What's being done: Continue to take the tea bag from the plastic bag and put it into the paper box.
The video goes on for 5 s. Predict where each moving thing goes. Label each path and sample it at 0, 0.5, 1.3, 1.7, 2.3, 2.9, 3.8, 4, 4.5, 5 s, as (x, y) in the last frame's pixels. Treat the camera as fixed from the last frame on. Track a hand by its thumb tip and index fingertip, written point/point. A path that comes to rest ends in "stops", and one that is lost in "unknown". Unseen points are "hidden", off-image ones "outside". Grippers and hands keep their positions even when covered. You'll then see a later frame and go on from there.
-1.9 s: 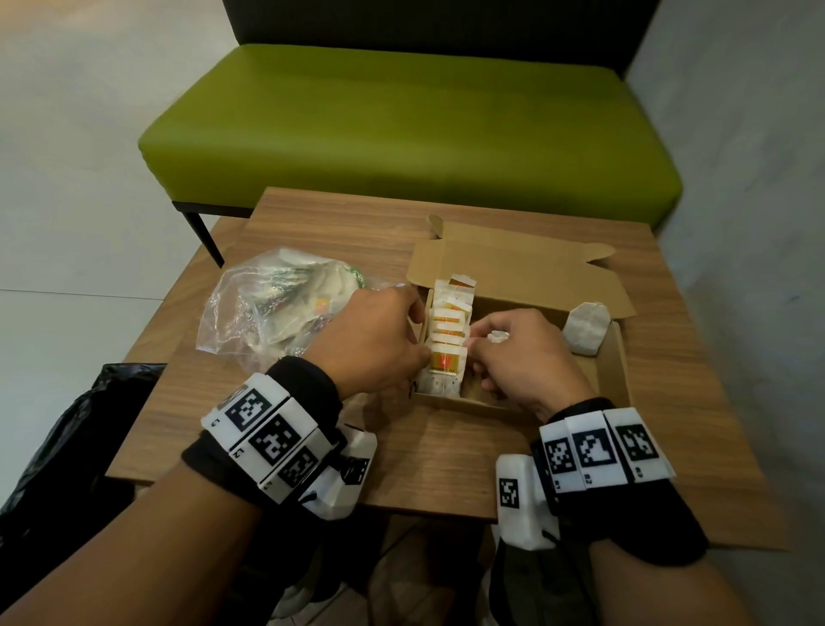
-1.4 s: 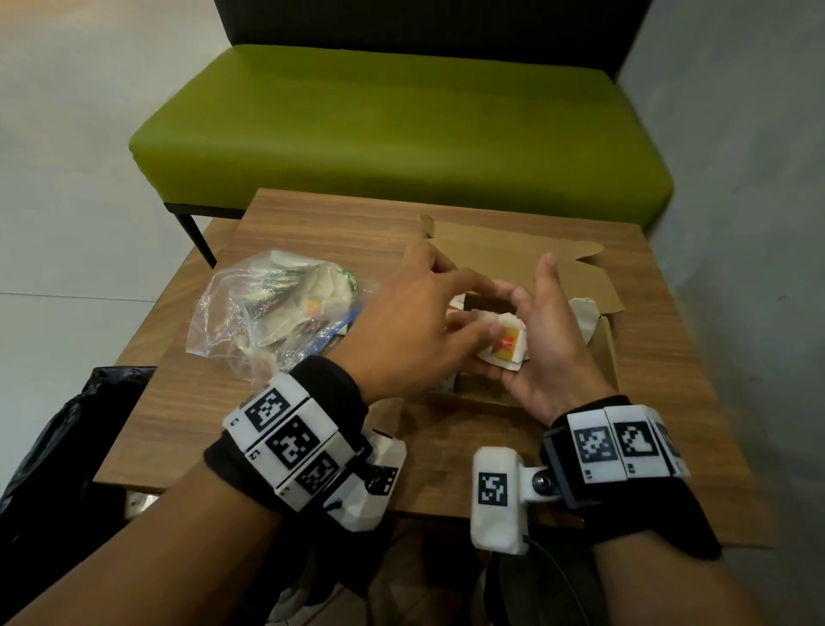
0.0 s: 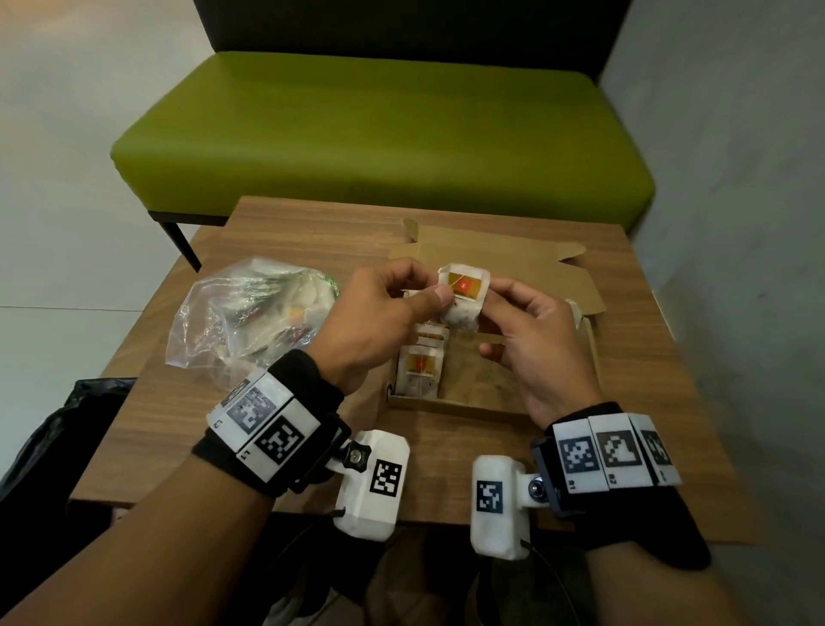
clear plastic zip bag: (253, 318) (253, 318) (253, 318) (253, 318) (253, 318) (270, 326) (285, 322) stops
tea bag with orange tag: (463, 294) (459, 294) (463, 314) stops
left hand: (448, 288)/(444, 297) (442, 294)/(435, 296) (418, 327)/(407, 308) (420, 326)/(407, 309) (413, 303)/(399, 306) (226, 297)/(218, 274) (242, 328)/(257, 288) (240, 333)/(227, 307) (224, 354)/(239, 354) (228, 320)/(235, 322)
right hand: (476, 285)/(466, 280) (485, 278)/(476, 280) (473, 300)/(475, 288) (474, 296)/(494, 291) (459, 286)/(459, 285) (296, 351)/(298, 347) (261, 376)/(267, 330) (253, 374)/(263, 344) (255, 394)/(252, 344) (263, 343)/(270, 339)

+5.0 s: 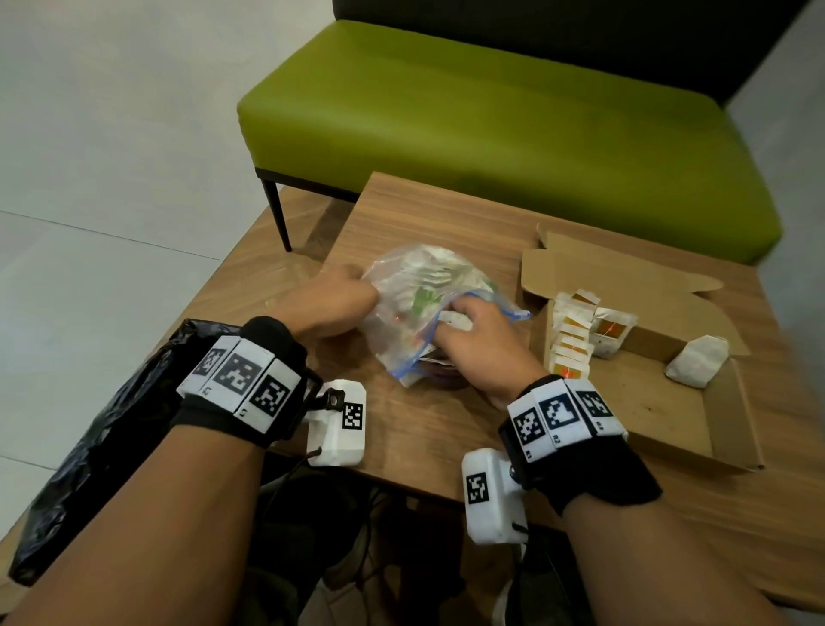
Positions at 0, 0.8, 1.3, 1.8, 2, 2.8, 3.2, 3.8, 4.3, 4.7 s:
tea bag with orange tag: hidden hidden hidden (668, 301) (661, 309) (681, 291) (648, 409) (677, 368) (705, 328) (734, 320)
left hand: (381, 294)/(381, 297) (383, 309)/(360, 285) (668, 304)/(620, 320) (696, 317)/(668, 302) (679, 313)/(666, 310) (666, 300)/(689, 282) (624, 293)/(641, 284) (644, 415)/(658, 376) (667, 305)/(663, 309) (687, 310)/(667, 304)
right hand: (414, 324)/(415, 320) (531, 279)/(536, 269) (648, 286)/(616, 288) (671, 306)/(659, 289) (677, 315)/(681, 293) (701, 303)/(681, 299) (678, 331)/(678, 331) (717, 343)/(728, 343) (739, 327)/(717, 347) (693, 325)/(682, 326)

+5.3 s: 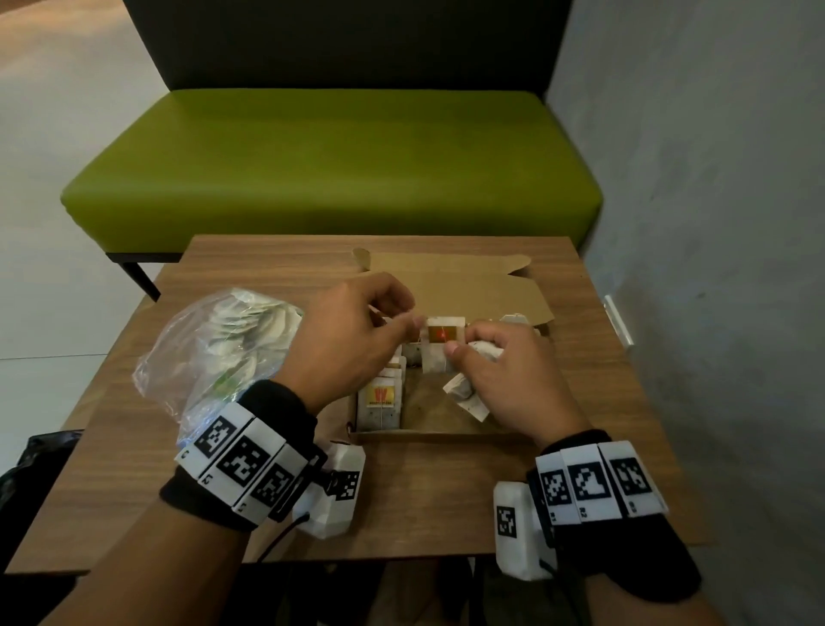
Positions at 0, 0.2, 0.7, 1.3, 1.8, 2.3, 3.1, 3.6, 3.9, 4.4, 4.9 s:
tea bag with orange tag: (442, 342) (425, 351) (406, 357) stops
tea bag with orange tag: (467, 395) (459, 392) (461, 359) (442, 329) (433, 307) (429, 306) (453, 310) (424, 288) (413, 285) (410, 279) (387, 258)
left hand: (424, 311)/(414, 309) (376, 310)/(363, 309) (390, 298)/(377, 304) (441, 314)/(429, 316) (422, 284)/(418, 291) (419, 305)/(412, 291) (436, 298)/(444, 269) (420, 270)/(436, 298) (415, 273)/(426, 289) (410, 263)/(422, 280) (393, 240)/(402, 263)
right hand: (449, 341)/(451, 360) (434, 344)/(441, 360) (456, 298)/(460, 330) (503, 289)/(492, 318) (434, 324)/(423, 339) (446, 319)/(439, 323) (469, 298)/(467, 309) (431, 336)/(424, 299) (415, 344)/(412, 355) (438, 345)/(432, 321) (406, 352)/(398, 358)

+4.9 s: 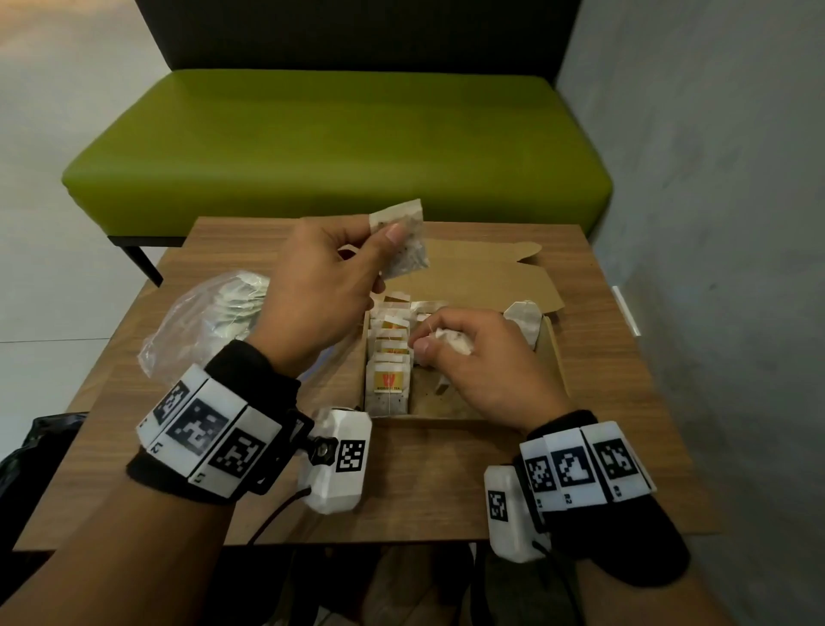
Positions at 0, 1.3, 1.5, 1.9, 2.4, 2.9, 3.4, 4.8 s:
tea bag with orange tag: (400, 239) (435, 322) (437, 320) (439, 332) (428, 354) (432, 354) (435, 352) (426, 361)
tea bag with orange tag: hidden (483, 306) (488, 306) (492, 325) (467, 341) (483, 330) (524, 322) (440, 300)
left hand: (406, 220)/(415, 244) (434, 321)/(443, 305) (441, 308)/(446, 300) (419, 299)/(412, 300) (397, 304)/(390, 311) (442, 363)/(435, 351) (442, 362)/(434, 351) (435, 291)/(434, 288)
right hand: (415, 337)/(407, 343) (438, 307)/(448, 296) (445, 300)/(452, 305) (451, 320)/(458, 318) (433, 341)/(441, 337) (442, 329)/(453, 329) (508, 281)/(517, 291) (427, 302)/(412, 297)

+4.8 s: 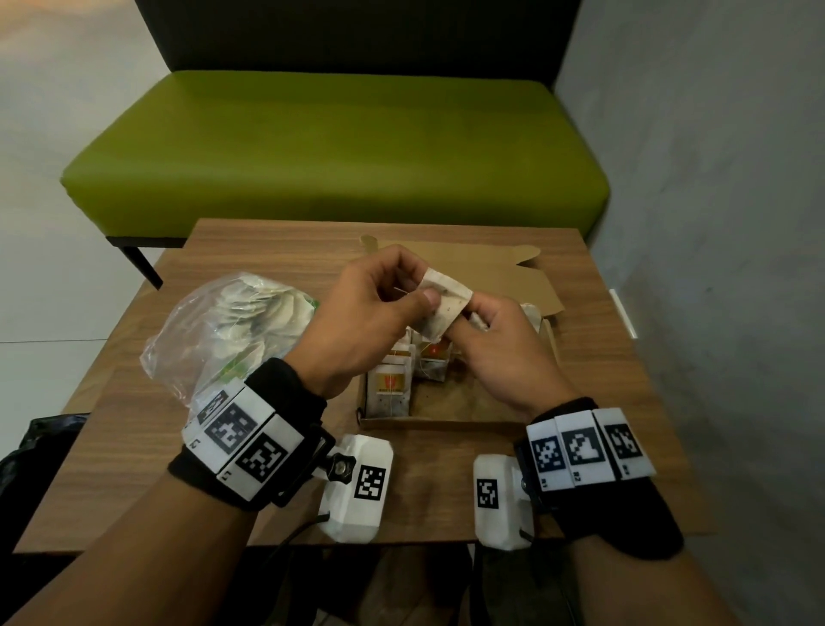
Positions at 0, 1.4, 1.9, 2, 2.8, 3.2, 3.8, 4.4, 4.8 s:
tea bag with orange tag: (442, 303) (417, 269) (406, 265) (397, 264) (385, 268) (394, 282) (419, 296) (427, 328) (428, 313)
tea bag with orange tag: hidden hidden hidden hidden hidden hidden (462, 318) (483, 293) (494, 288)
left hand: (437, 294)/(437, 291) (411, 247)/(415, 251) (399, 242)/(401, 246) (390, 241)/(394, 244) (380, 243)/(381, 249) (397, 262)/(393, 268) (412, 277)/(417, 292) (424, 300)/(424, 309) (441, 311)/(447, 304)
right hand: (429, 305)/(415, 299) (416, 309)/(433, 301) (412, 308)/(409, 325) (413, 305)/(409, 325) (391, 324)/(394, 343) (406, 323)/(380, 317) (416, 327)/(407, 315) (436, 289)/(435, 278) (447, 274)/(450, 268)

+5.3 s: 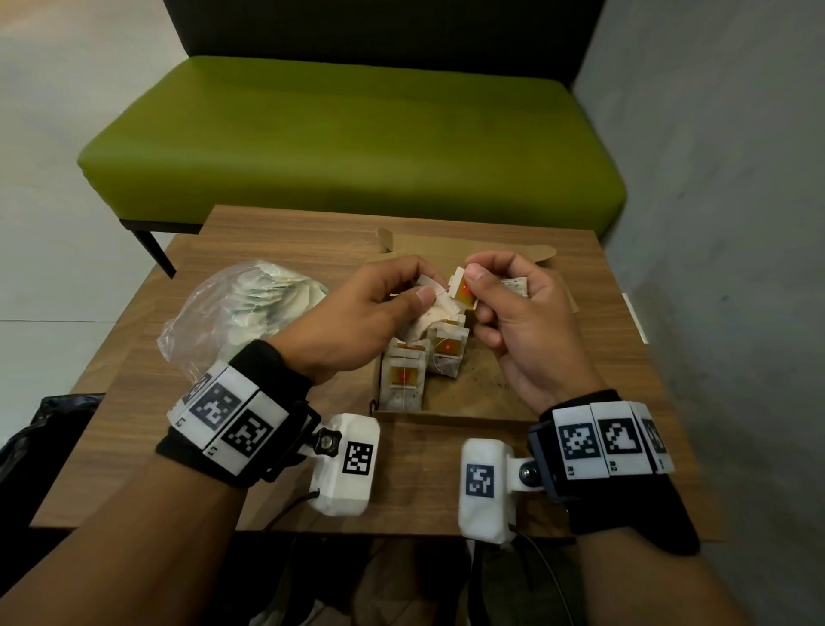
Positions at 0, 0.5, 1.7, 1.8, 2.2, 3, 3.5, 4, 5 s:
tea bag with orange tag: (438, 306) (437, 298) (440, 312) (440, 317) (447, 342) (442, 360) (443, 366) stops
tea bag with orange tag: (514, 287) (493, 297) (501, 316) (502, 315) (503, 317) (484, 333) (497, 324) (478, 339) (440, 275)
left hand: (435, 287)/(449, 296) (437, 286)/(444, 274) (431, 276)/(447, 262) (433, 277)/(453, 260) (444, 296)/(453, 275) (406, 296)/(399, 297) (460, 300)/(454, 284) (461, 315)/(455, 324) (436, 289)/(437, 292)
right hand: (468, 273)/(467, 269) (447, 291)/(445, 271) (451, 308)/(451, 308) (454, 305)/(453, 307) (455, 309)/(453, 309) (451, 342)/(453, 340) (528, 247)/(460, 275) (489, 254)/(445, 289) (451, 275)/(456, 285)

